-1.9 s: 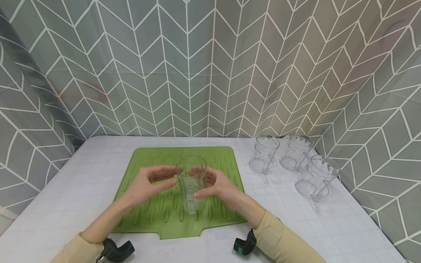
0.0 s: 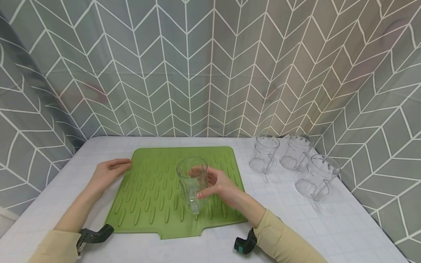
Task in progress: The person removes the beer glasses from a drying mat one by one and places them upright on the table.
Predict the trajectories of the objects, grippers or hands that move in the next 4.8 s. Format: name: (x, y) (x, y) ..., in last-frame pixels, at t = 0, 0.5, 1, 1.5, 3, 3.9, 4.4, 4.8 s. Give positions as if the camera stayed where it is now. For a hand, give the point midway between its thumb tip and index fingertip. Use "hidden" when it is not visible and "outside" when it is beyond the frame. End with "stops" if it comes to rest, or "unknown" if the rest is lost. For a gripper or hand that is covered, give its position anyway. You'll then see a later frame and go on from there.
clear glass beer mug: (193, 183) (193, 184) (193, 185) (194, 185) (207, 180) (225, 179) (236, 179) (249, 180)
right hand: (191, 184) (191, 185) (191, 185) (191, 184) (206, 180) (222, 180) (234, 180) (248, 181)

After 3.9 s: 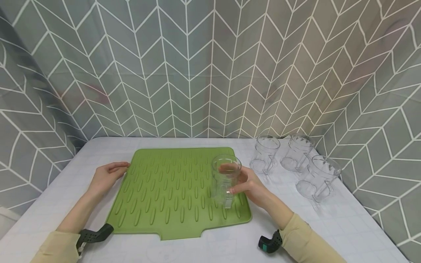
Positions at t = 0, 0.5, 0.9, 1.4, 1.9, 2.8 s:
clear glass beer mug: (225, 180) (236, 180) (249, 181) (262, 182) (270, 183) (280, 184)
right hand: (223, 180) (235, 181) (249, 181) (262, 182) (271, 184) (281, 185)

